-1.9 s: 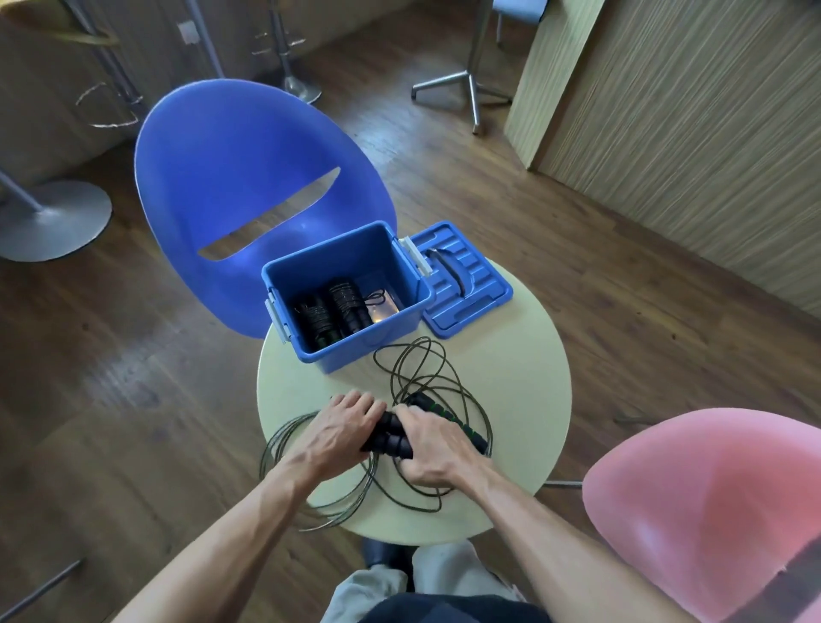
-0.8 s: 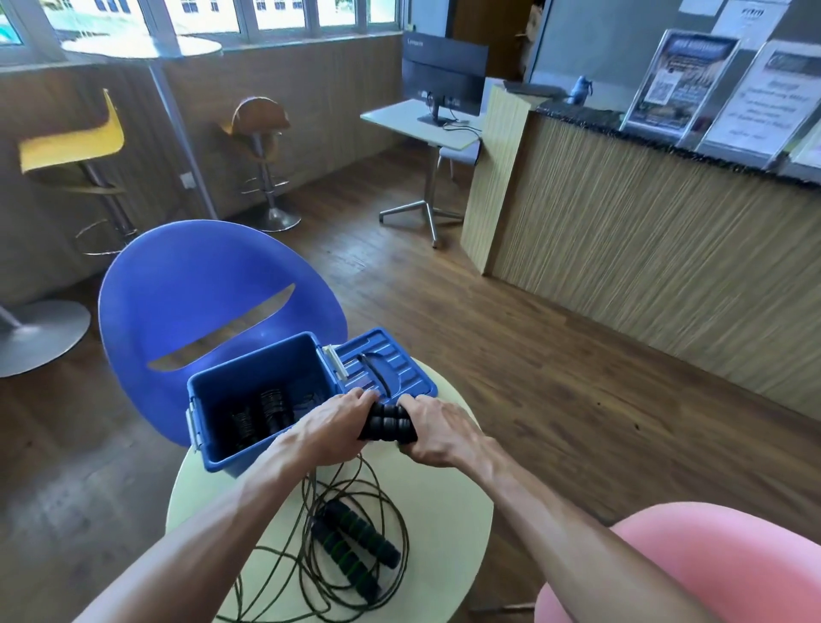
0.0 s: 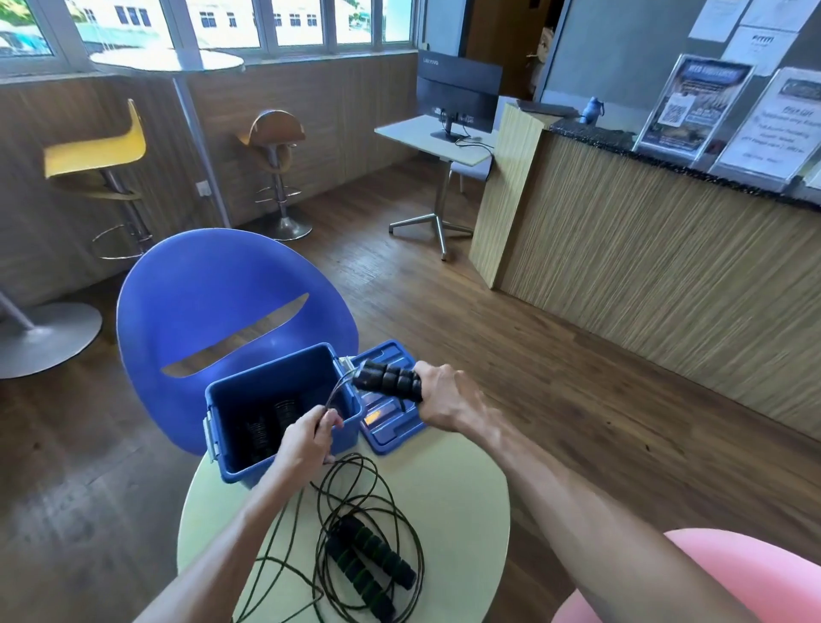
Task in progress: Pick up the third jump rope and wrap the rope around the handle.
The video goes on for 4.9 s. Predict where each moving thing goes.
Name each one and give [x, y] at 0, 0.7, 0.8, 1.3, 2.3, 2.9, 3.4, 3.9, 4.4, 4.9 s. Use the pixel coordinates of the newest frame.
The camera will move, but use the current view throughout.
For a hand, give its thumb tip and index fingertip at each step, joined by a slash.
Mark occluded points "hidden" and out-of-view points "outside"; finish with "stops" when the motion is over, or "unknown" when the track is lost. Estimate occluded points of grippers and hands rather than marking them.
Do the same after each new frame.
black-handled jump rope: [400, 383] [416, 358] [408, 358] [400, 358] [390, 405] [395, 402] [399, 410] [402, 394] [393, 408] [391, 401]
left hand: [332, 413]/[337, 429] [364, 413]/[365, 435] [388, 416]/[384, 431] [403, 413]/[414, 417] [399, 415]/[405, 415] [405, 415]/[418, 441] [400, 461]/[406, 442] [406, 441]/[428, 453] [407, 421]/[431, 435] [393, 450]/[400, 478]
right hand: [425, 396]/[419, 383] [390, 379]/[421, 384] [379, 379]/[413, 384] [407, 392]/[407, 387] [417, 408]/[424, 375] [418, 404]/[416, 373] [425, 405]/[417, 376] [429, 396]/[422, 355] [416, 420]/[410, 379] [406, 410]/[394, 368]

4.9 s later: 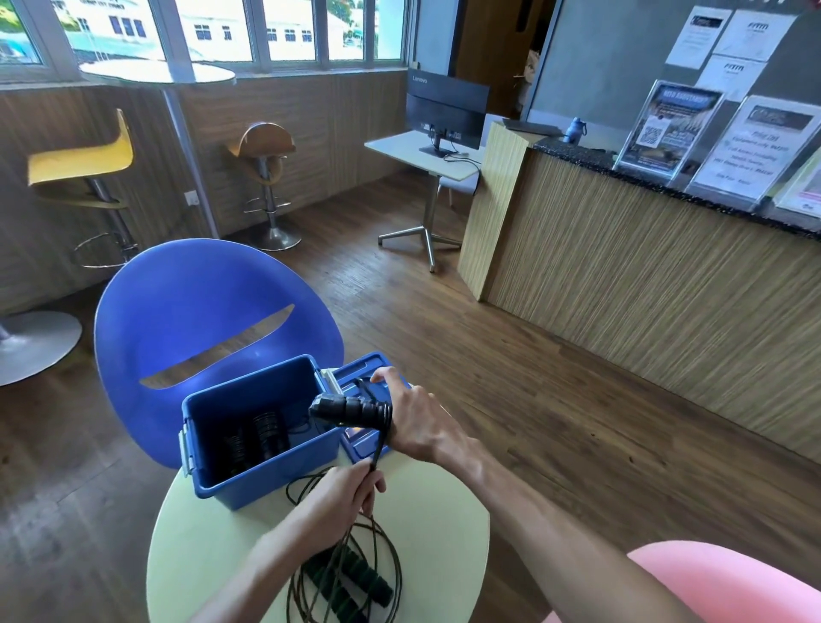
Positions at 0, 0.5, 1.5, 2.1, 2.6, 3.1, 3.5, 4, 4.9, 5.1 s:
black-handled jump rope: [368, 414] [350, 490] [385, 450] [368, 429] [368, 415] [371, 419] [371, 419] [368, 438] [373, 437] [382, 420]
left hand: [370, 463]/[376, 491] [347, 441]/[342, 461] [377, 439]/[377, 450] [352, 510]/[372, 471] [373, 430]/[391, 463] [387, 438]/[389, 471] [378, 452]/[384, 480] [358, 448]/[365, 454] [344, 454]/[357, 436] [371, 417]/[366, 413]
right hand: [383, 422]/[372, 380] [368, 493]/[353, 451] [380, 451]/[380, 415] [374, 435]/[377, 425] [376, 427]/[383, 410] [390, 433]/[391, 413] [384, 441]/[381, 407] [361, 484]/[365, 431] [356, 460]/[372, 425] [366, 434]/[385, 403]

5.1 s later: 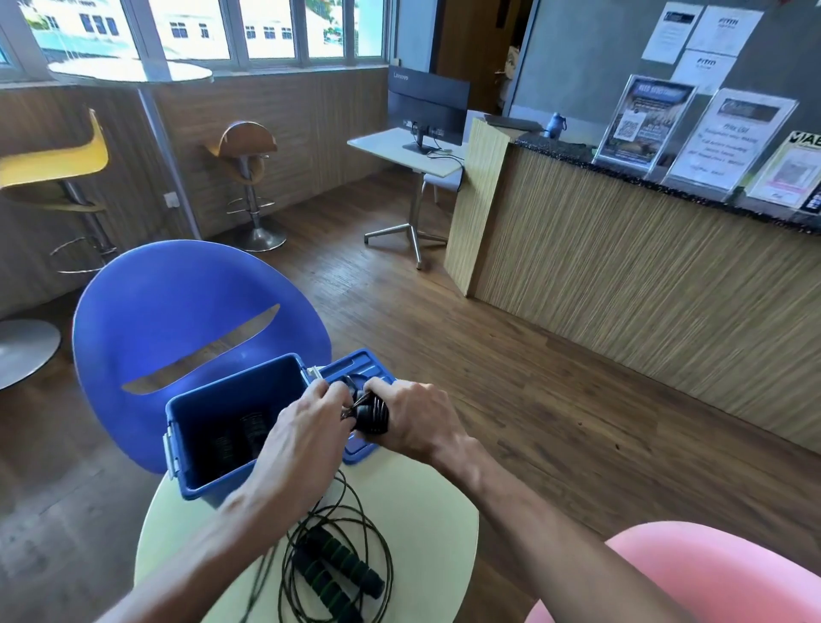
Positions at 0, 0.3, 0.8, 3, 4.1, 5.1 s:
black-handled jump rope: [367, 412] [372, 390] [372, 393] [360, 417] [384, 348] [404, 322]
left hand: [356, 409]/[350, 406] [371, 427]/[381, 467] [357, 418]/[334, 433] [344, 390]/[326, 383] [378, 396]/[369, 428] [390, 369]/[392, 383]
right hand: [352, 427]/[370, 397] [367, 403]/[381, 372] [367, 404]/[384, 381] [350, 463]/[374, 428] [368, 366]/[385, 321] [390, 340]/[411, 301]

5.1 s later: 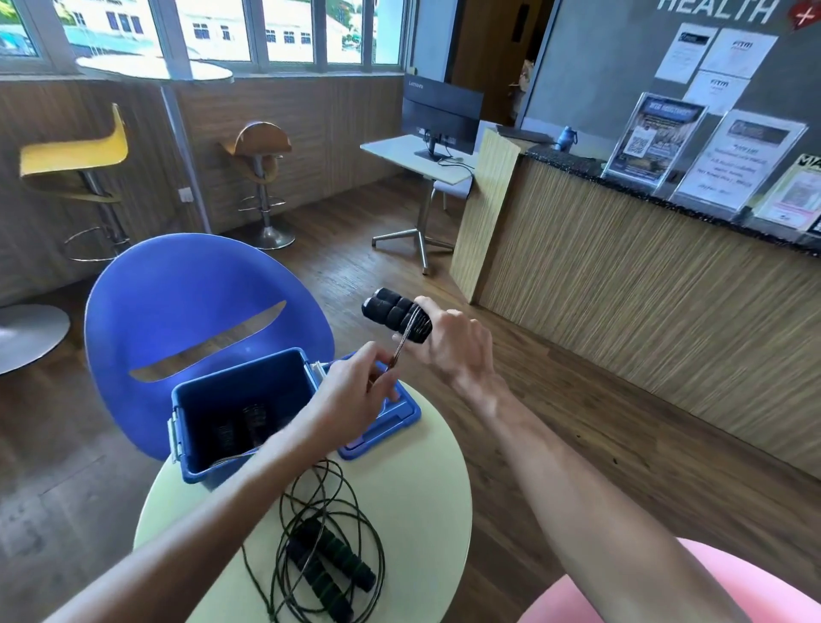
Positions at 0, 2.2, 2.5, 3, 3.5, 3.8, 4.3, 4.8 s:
black-handled jump rope: [408, 319] [385, 379] [380, 388] [401, 330] [414, 313] [415, 327] [418, 318] [426, 317]
left hand: [393, 363]/[394, 376] [364, 358]/[354, 350] [329, 333]/[355, 334] [388, 334]/[395, 365] [411, 337]/[417, 370] [374, 349]/[383, 356] [394, 328]/[412, 335] [403, 334]/[423, 354]
right hand: [394, 335]/[415, 300] [372, 409]/[388, 402] [369, 415]/[366, 368] [387, 343]/[399, 292] [402, 328]/[418, 278] [402, 337]/[426, 294] [407, 330]/[434, 286] [413, 329]/[445, 285]

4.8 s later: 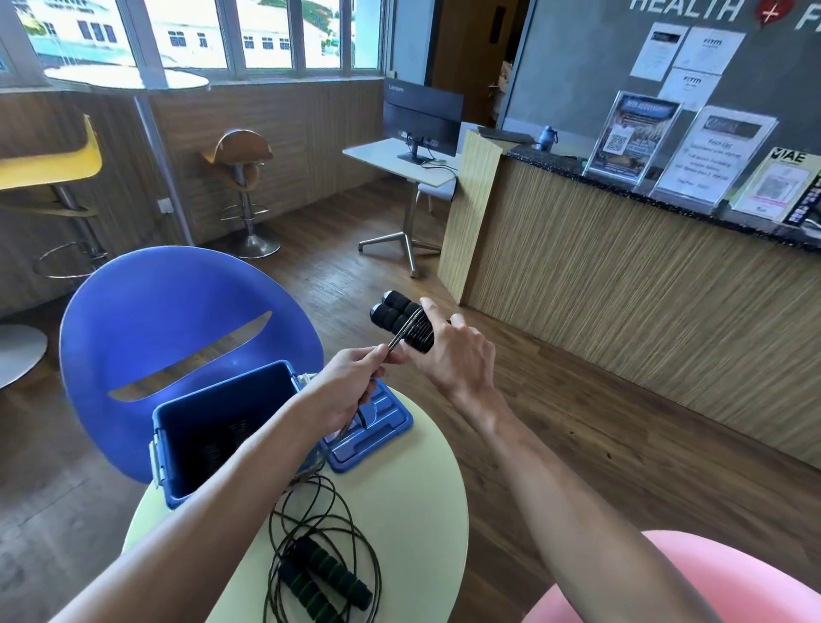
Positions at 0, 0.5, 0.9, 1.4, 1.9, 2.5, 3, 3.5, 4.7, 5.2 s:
black-handled jump rope: [412, 326] [407, 362] [412, 354] [406, 344] [389, 366] [380, 409] [401, 360] [409, 352] [402, 345] [394, 364]
left hand: [389, 346]/[410, 366] [413, 308]/[407, 338] [406, 336]/[394, 364] [378, 379]/[370, 414] [373, 376]/[362, 376] [351, 354]/[347, 372] [383, 364]/[383, 375] [388, 366]/[377, 376] [385, 374]/[398, 391] [373, 372]/[371, 372]
right hand: [399, 339]/[430, 293] [387, 375]/[416, 346] [391, 360]/[422, 347] [393, 361]/[412, 341] [368, 392]/[376, 370] [371, 442]/[365, 412] [387, 372]/[398, 327] [398, 362]/[410, 315] [389, 367]/[405, 342] [381, 397]/[378, 364]

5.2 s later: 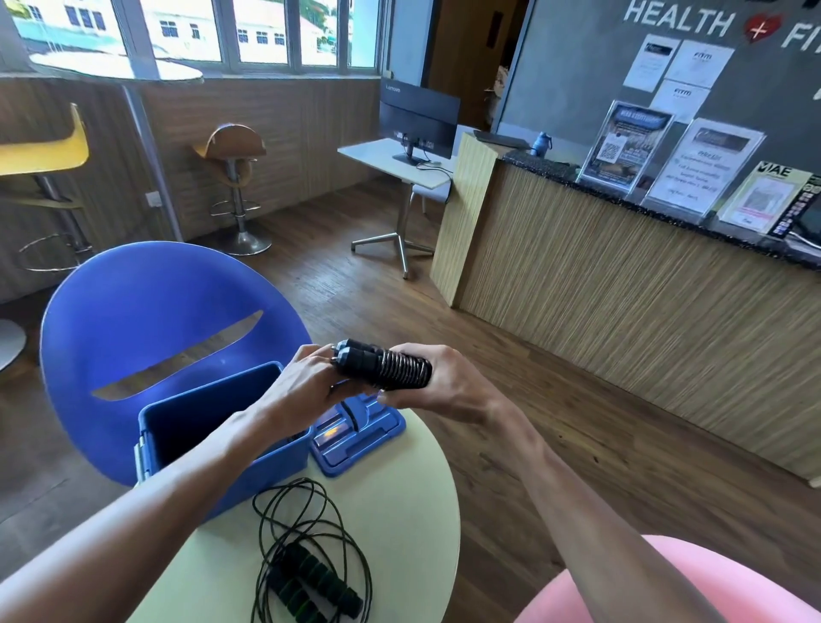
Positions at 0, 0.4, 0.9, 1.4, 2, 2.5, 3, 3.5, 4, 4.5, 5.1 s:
black-handled jump rope: [393, 369] [390, 413] [391, 411] [388, 402] [399, 388] [401, 383] [403, 370] [397, 370] [386, 395] [383, 380] [390, 402]
left hand: [371, 377]/[368, 376] [362, 397]/[354, 392] [358, 380]/[356, 380] [362, 391]/[361, 392] [379, 381]/[381, 388] [379, 397]/[392, 413] [374, 391]/[374, 398] [375, 384]/[385, 393] [374, 367]/[369, 382] [360, 412]/[356, 431] [344, 406]/[321, 402]
right hand: [379, 402]/[376, 368] [390, 450]/[378, 422] [380, 445]/[376, 381] [393, 416]/[387, 370] [394, 399]/[396, 354] [396, 397]/[404, 355] [396, 381]/[411, 355] [387, 381]/[404, 346] [389, 404]/[391, 357] [377, 398]/[385, 350] [386, 427]/[377, 372]

